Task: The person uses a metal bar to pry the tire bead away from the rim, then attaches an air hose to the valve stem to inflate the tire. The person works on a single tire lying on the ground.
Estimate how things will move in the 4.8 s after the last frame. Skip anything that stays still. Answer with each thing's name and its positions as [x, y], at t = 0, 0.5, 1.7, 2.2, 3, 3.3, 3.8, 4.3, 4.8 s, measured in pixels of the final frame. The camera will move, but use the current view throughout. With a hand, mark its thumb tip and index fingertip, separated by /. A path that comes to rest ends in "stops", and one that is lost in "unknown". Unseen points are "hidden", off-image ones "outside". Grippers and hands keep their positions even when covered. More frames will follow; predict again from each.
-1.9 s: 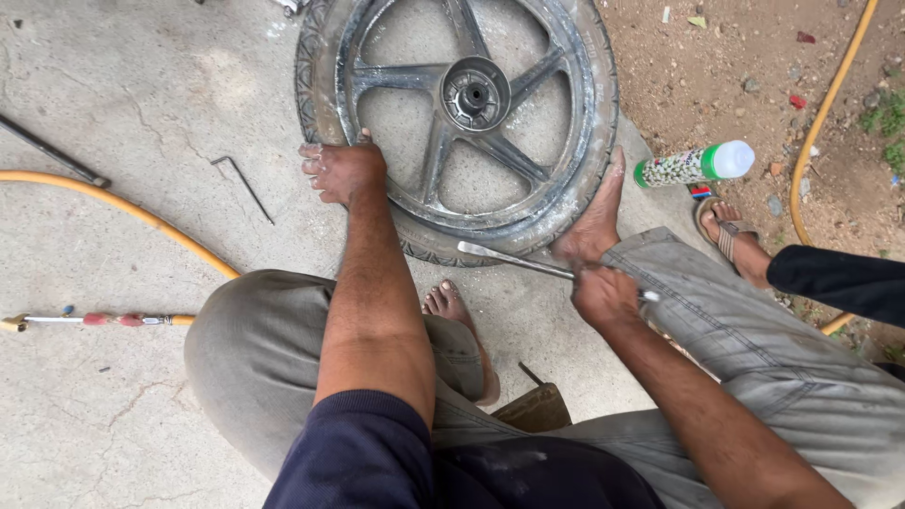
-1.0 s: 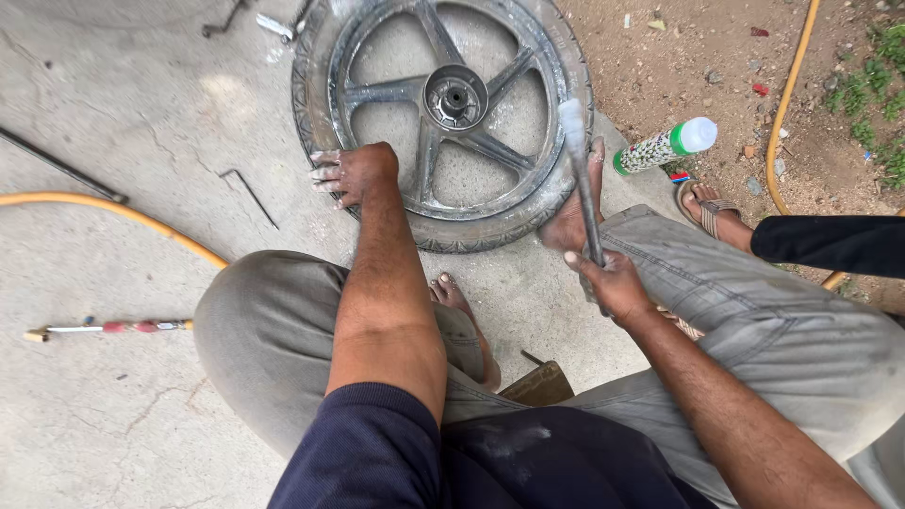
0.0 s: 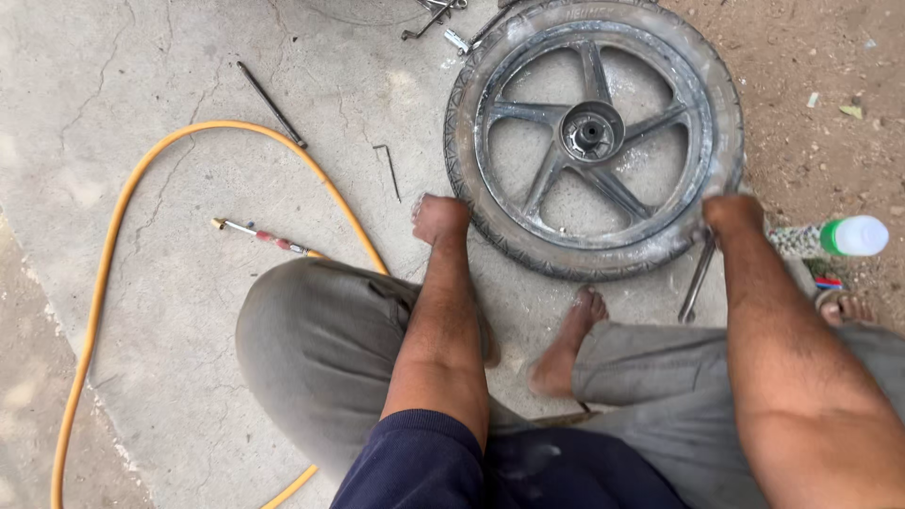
metal tire lever bar: [704, 260] [705, 254] [636, 211] stops
thin L-shaped hex key: [390, 170] [390, 170] [363, 115] [379, 116] outside outside hidden hidden hidden
left hand: [453, 203]/[434, 204] [389, 191]/[361, 203] [389, 180]/[382, 186] [395, 187]/[391, 187] [420, 48]/[409, 37] [416, 74]/[414, 84] [413, 96]/[413, 108] [417, 109]/[416, 118] [416, 118]/[413, 124]
right hand: [706, 204]/[720, 211] [736, 212]/[740, 216] [597, 93]/[604, 89] [565, 104]/[570, 104] outside outside outside outside outside

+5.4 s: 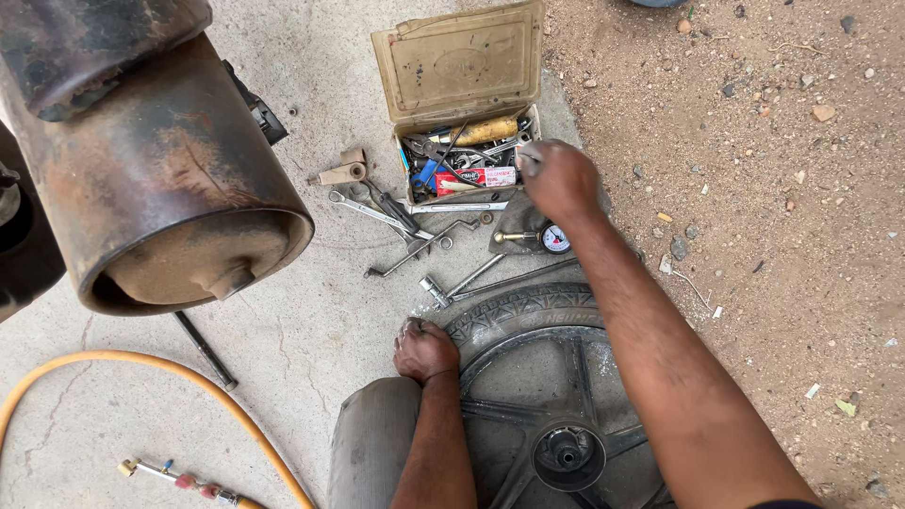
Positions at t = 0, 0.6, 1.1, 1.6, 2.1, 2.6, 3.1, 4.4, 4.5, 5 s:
small metal valve tool: hidden hidden [632, 298] [619, 502] [640, 457] [581, 439] [566, 444] [550, 438] stops
left hand: [423, 324]/[421, 323] [427, 325]/[423, 326] [435, 296]/[430, 296] [451, 277]/[447, 263] [555, 429]/[556, 419] [568, 457]/[566, 456] [549, 436]/[548, 444] [550, 454]/[546, 470] [551, 459]/[547, 474] [551, 462]/[547, 475]
right hand: [526, 165]/[524, 159] [491, 151]/[493, 148] [656, 300]/[654, 287] [594, 498]/[594, 484] [643, 465]/[638, 453] [583, 438]/[585, 435] [569, 437]/[566, 432] [550, 439]/[564, 427] [553, 440]/[560, 430] [551, 435]/[558, 437]

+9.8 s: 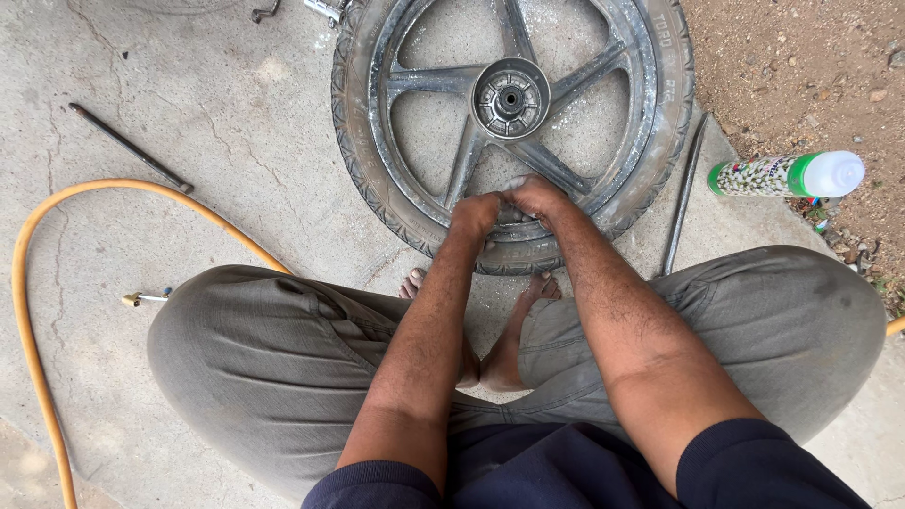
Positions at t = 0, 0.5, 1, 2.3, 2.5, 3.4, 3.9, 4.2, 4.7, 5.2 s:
left hand: [487, 185]/[482, 210] [486, 187]/[475, 205] [477, 188]/[468, 196] [476, 189]/[470, 200] [480, 192]/[472, 199] [480, 207]/[480, 210] [482, 204]/[480, 209] [482, 204]/[483, 209] [490, 199]/[487, 196] [496, 200]/[485, 199]

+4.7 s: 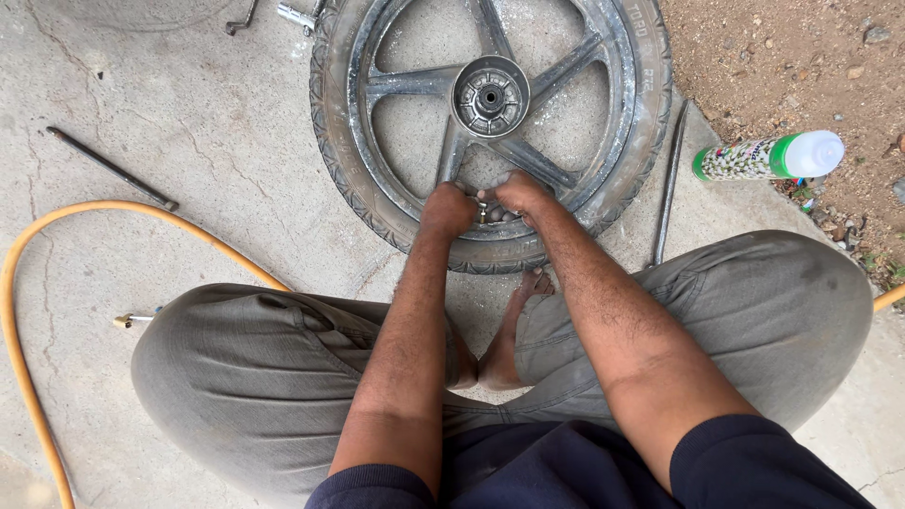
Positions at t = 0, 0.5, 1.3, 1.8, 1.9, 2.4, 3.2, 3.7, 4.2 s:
left hand: [471, 200]/[468, 198] [478, 201]/[467, 200] [485, 197]/[478, 198] [485, 196]/[480, 197] [485, 196]/[479, 197] [485, 197]/[477, 198] [476, 179]/[468, 187] stops
right hand: [480, 194]/[485, 194] [488, 212]/[485, 194] [486, 219]/[487, 197] [486, 217]/[486, 197] [489, 216]/[488, 198] [487, 216]/[486, 200] [495, 195]/[494, 203] stops

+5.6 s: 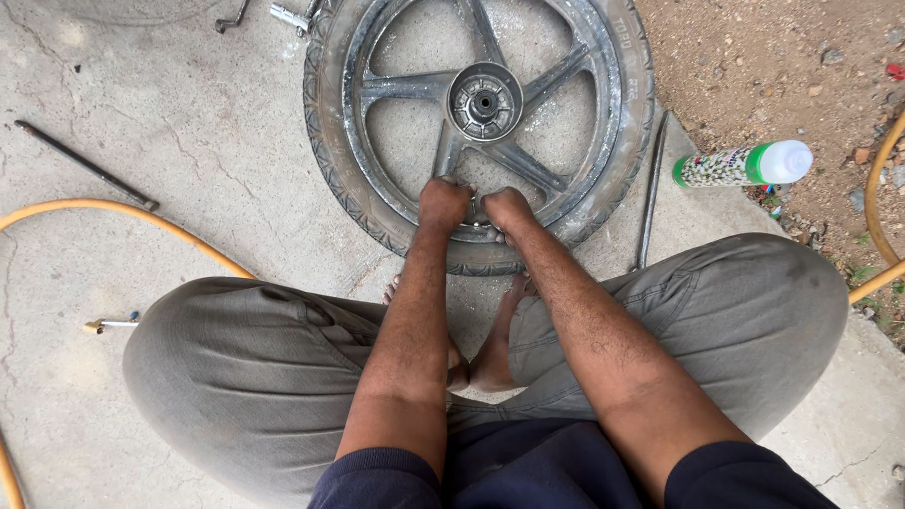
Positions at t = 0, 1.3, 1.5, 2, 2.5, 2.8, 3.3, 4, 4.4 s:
left hand: [474, 187]/[461, 188] [469, 181]/[464, 186] [468, 184]/[463, 190] [452, 169]/[441, 177] stops
right hand: [486, 203]/[485, 213] [472, 205]/[474, 194] [475, 197]/[474, 189] [482, 214]/[477, 208] stops

